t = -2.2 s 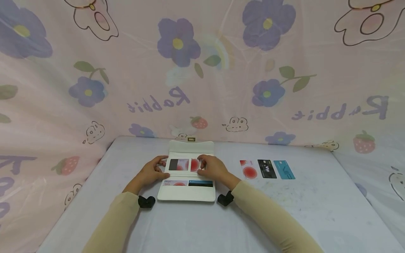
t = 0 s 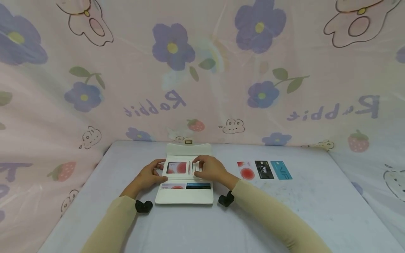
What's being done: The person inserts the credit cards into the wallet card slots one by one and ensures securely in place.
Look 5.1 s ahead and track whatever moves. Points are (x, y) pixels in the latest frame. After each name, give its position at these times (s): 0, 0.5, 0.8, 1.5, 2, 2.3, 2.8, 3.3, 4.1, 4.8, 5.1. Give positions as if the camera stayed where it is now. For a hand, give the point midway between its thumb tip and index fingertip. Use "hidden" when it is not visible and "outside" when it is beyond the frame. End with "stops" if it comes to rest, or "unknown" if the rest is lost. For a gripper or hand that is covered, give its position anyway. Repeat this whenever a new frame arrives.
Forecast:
right hand: (195, 170) (200, 169) (207, 169) (223, 170) (234, 169) (240, 169) (243, 171) (243, 171) (242, 170) (246, 165) (245, 163)

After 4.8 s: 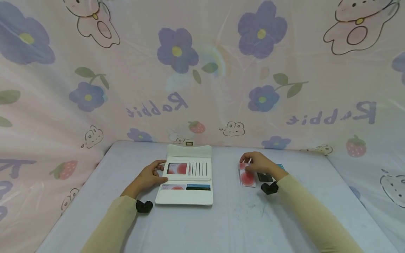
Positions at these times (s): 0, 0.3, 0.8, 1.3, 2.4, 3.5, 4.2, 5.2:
pink card with red circle: (247, 174) (244, 173) (236, 172) (226, 168) (212, 165) (204, 166) (202, 169) (203, 169)
right hand: (246, 167) (245, 165) (238, 163) (230, 159) (221, 159) (212, 165) (210, 169) (207, 170)

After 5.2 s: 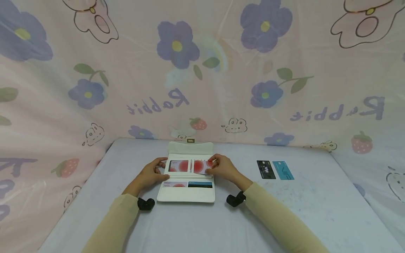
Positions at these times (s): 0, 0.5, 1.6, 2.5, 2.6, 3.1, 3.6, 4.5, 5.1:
pink card with red circle: (204, 167) (205, 167) (203, 167) (199, 166) (199, 166) (197, 166) stops
right hand: (209, 168) (210, 170) (212, 169) (205, 169) (204, 169) (202, 169) (199, 168) (197, 169) (195, 170)

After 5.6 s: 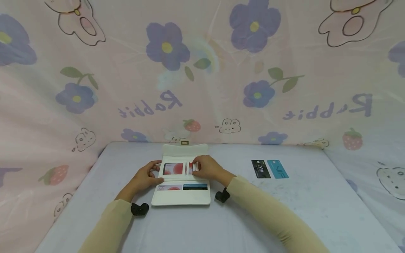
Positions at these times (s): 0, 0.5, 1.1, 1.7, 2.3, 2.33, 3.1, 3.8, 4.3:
right hand: (194, 170) (194, 170) (193, 170) (193, 170) (197, 169) (198, 169) (216, 167) (239, 166) (251, 165)

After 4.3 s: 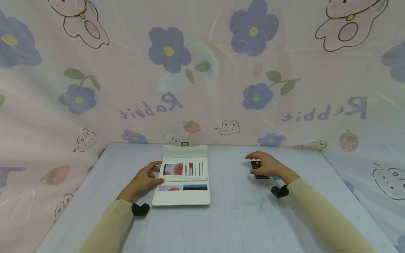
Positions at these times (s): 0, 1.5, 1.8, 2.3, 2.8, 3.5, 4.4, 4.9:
black VIP card: (259, 169) (259, 170) (259, 169) (260, 168) (261, 167) (257, 166) (237, 165) (224, 165)
right hand: (250, 166) (256, 171) (256, 170) (258, 167) (261, 159) (257, 157) (242, 156) (232, 158)

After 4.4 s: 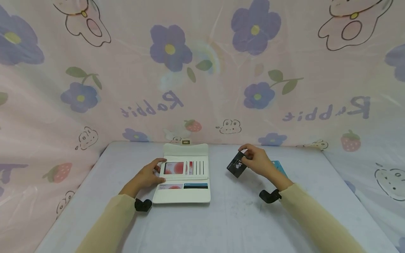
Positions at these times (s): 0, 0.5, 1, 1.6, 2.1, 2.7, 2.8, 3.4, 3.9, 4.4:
black VIP card: (238, 164) (225, 164) (212, 164) (204, 163) (203, 164) (203, 168) (203, 168) (202, 168) (199, 167) (198, 167)
right hand: (243, 155) (233, 157) (221, 158) (212, 160) (211, 162) (210, 166) (210, 166) (209, 165) (204, 164) (202, 164)

